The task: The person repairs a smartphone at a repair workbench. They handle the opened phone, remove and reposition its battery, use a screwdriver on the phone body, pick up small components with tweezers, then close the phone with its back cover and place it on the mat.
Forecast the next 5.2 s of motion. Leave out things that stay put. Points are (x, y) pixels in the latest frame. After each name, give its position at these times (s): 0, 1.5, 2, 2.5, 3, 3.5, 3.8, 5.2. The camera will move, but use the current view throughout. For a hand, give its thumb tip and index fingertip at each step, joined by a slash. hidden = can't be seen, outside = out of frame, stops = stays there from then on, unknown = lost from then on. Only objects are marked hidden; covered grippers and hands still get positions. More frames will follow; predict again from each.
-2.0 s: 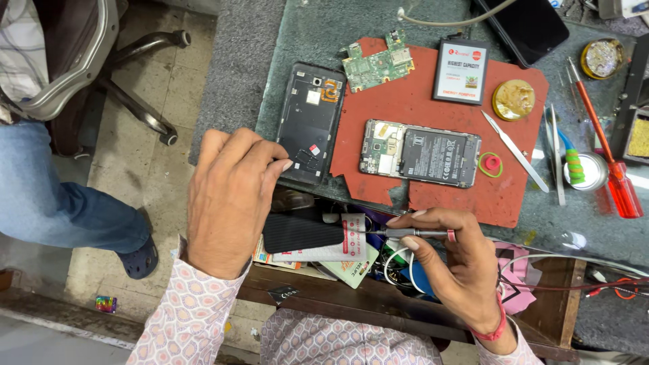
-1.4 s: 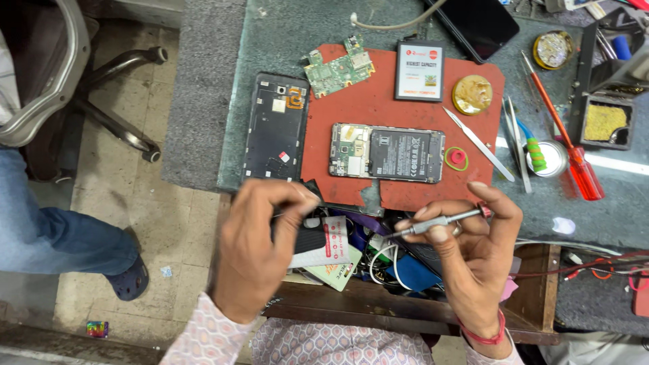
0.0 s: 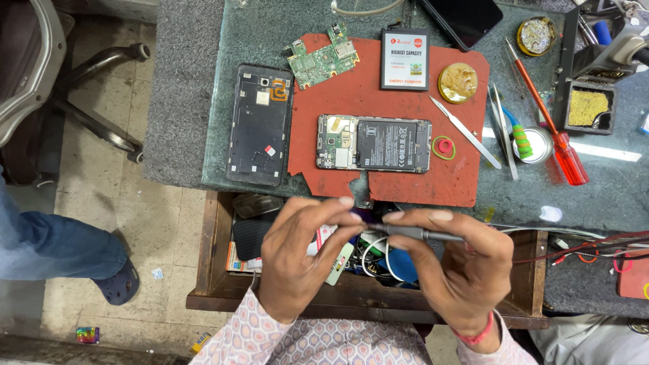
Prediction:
gray precision screwdriver with red cap: (418, 233) (368, 155) (365, 158) (357, 161) (354, 168) (354, 170) (367, 163) (412, 181)
left hand: (357, 229)/(347, 196) (330, 204)/(327, 151) (263, 174)/(257, 153) (218, 174)/(221, 155) (232, 166)/(227, 148) (233, 159)/(225, 152) (236, 161)/(236, 157) (345, 195)/(338, 186)
right hand: (403, 236)/(444, 210) (378, 164)/(357, 125) (368, 160)/(353, 134) (367, 164)/(346, 140) (367, 166)/(334, 136) (370, 170)/(339, 142) (371, 171)/(368, 124) (393, 181)/(441, 142)

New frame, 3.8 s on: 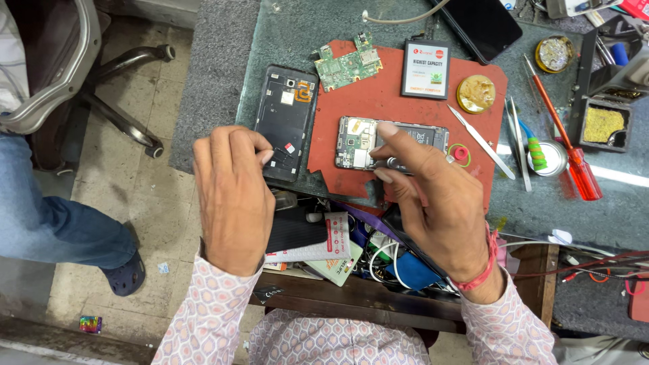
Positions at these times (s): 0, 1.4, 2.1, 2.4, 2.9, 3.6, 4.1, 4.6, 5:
gray precision screwdriver with red cap: (387, 163) (431, 182) (398, 143) (397, 142) (391, 137) (378, 143) (376, 140) (382, 139) (424, 148)
left hand: (260, 156)/(261, 151) (363, 193)/(360, 182) (376, 181)/(369, 137) (375, 180)/(366, 137) (363, 178)/(354, 135) (243, 174)/(245, 155) (255, 163)/(250, 150) (252, 158)/(252, 149) (251, 163)/(247, 151)
right hand: (390, 172)/(392, 125) (412, 182)/(462, 145) (399, 149)/(406, 103) (398, 150)/(404, 101) (399, 141)/(394, 95) (384, 135)/(376, 104) (397, 139)/(369, 105) (388, 147)/(378, 98) (415, 150)/(449, 118)

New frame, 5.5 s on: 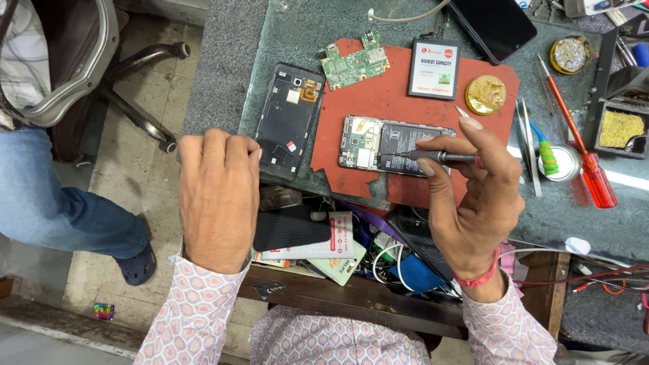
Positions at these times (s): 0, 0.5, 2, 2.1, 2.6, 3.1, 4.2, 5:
gray precision screwdriver with red cap: (438, 156) (458, 154) (437, 196) (435, 197) (436, 203) (439, 206) (421, 218) (400, 128)
left hand: (258, 157)/(251, 147) (254, 150)/(252, 142) (360, 213)/(361, 200) (364, 215)/(365, 200) (369, 220)/(358, 205) (369, 217)/(358, 200) (366, 212)/(356, 185) (365, 165)/(371, 103)
right hand: (426, 157)/(471, 124) (444, 157)/(502, 128) (434, 197)/(475, 161) (431, 199)/(470, 162) (432, 206)/(474, 171) (430, 209)/(476, 178) (407, 218)/(450, 194) (406, 134)/(407, 94)

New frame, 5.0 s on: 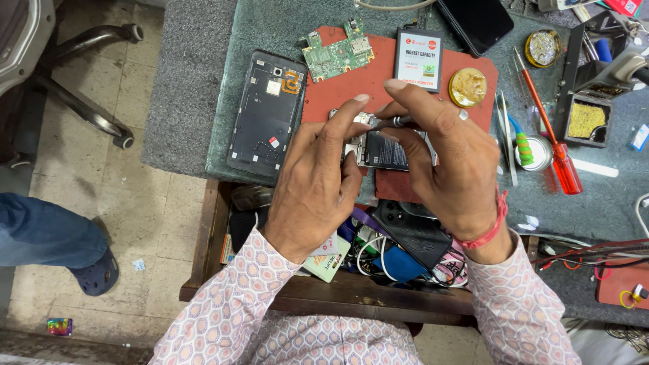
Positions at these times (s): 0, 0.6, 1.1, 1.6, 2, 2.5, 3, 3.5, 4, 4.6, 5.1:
gray precision screwdriver with red cap: (389, 122) (385, 123) (384, 120) (378, 114) (379, 115) (378, 117) (431, 123) (440, 191) (444, 199) (436, 213) (425, 219)
left hand: (351, 159)/(359, 96) (351, 160)/(355, 98) (309, 148)/(313, 109) (227, 152)/(228, 130) (243, 145)/(237, 122) (238, 136)/(232, 129) (242, 141)/(245, 136) (335, 190)/(324, 180) (354, 195)/(353, 172) (361, 211)/(348, 193) (358, 208)/(350, 190)
right hand: (394, 127)/(399, 87) (391, 128)/(394, 88) (397, 117)/(387, 80) (383, 112)/(376, 75) (385, 110)/(374, 71) (386, 115)/(369, 80) (409, 128)/(456, 80) (424, 195)/(482, 160) (427, 202)/(490, 172) (422, 213)/(499, 180) (413, 219)/(478, 195)

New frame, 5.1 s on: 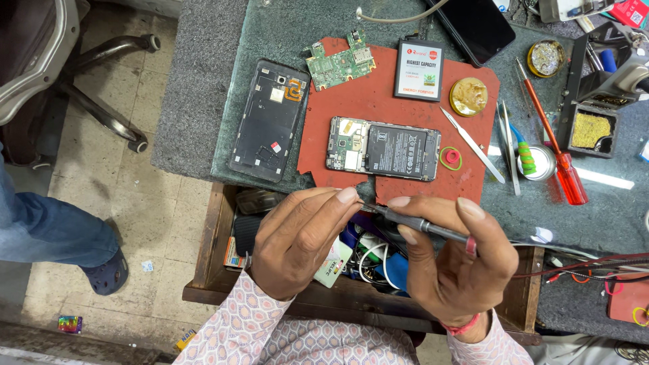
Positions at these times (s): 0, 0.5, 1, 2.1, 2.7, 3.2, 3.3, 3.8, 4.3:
gray precision screwdriver with red cap: (421, 224) (415, 224) (397, 215) (363, 107) (356, 105) (356, 100) (360, 104) (353, 106) (355, 105)
left hand: (356, 213)/(346, 194) (354, 211)/(346, 192) (348, 207)/(348, 182) (334, 158)/(324, 91) (325, 164)/(317, 112) (315, 181)/(328, 154) (317, 183)/(330, 158) (332, 187)/(344, 171) (333, 185)/(345, 171)
right hand: (410, 225)/(471, 201) (404, 227)/(456, 206) (385, 213)/(421, 196) (375, 116)/(371, 68) (364, 98)/(352, 57) (361, 100)/(347, 60) (355, 102)/(347, 61) (355, 97)/(345, 58) (371, 100)/(350, 64)

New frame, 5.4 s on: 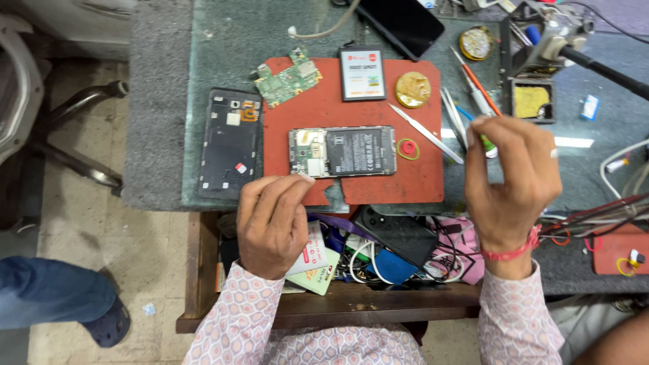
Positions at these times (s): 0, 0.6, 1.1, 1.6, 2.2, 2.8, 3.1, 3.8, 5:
dark phone back cover: (231, 141) (231, 141) (215, 144) (233, 115) (330, 95) (376, 214) (341, 304) (340, 151) (338, 152)
small red and white SIM card: (240, 167) (240, 167) (226, 169) (242, 145) (270, 124) (301, 100) stops
black SIM tray frame: (231, 175) (231, 175) (216, 178) (231, 155) (262, 135) (295, 113) stops
left hand: (290, 194)/(303, 176) (252, 194)/(187, 155) (221, 189)/(163, 145) (210, 151)/(196, 110) (283, 116)/(301, 90) (307, 208)/(308, 195) (347, 258)/(345, 250) (290, 189)/(275, 138) (315, 189)/(308, 128)
right hand: (475, 138)/(478, 133) (429, 155)/(433, 152) (433, 156)/(437, 154) (433, 157)/(436, 153) (428, 155)/(431, 151) (397, 256)/(399, 199) (369, 342)/(361, 288) (353, 187)/(335, 142) (344, 225)/(352, 133)

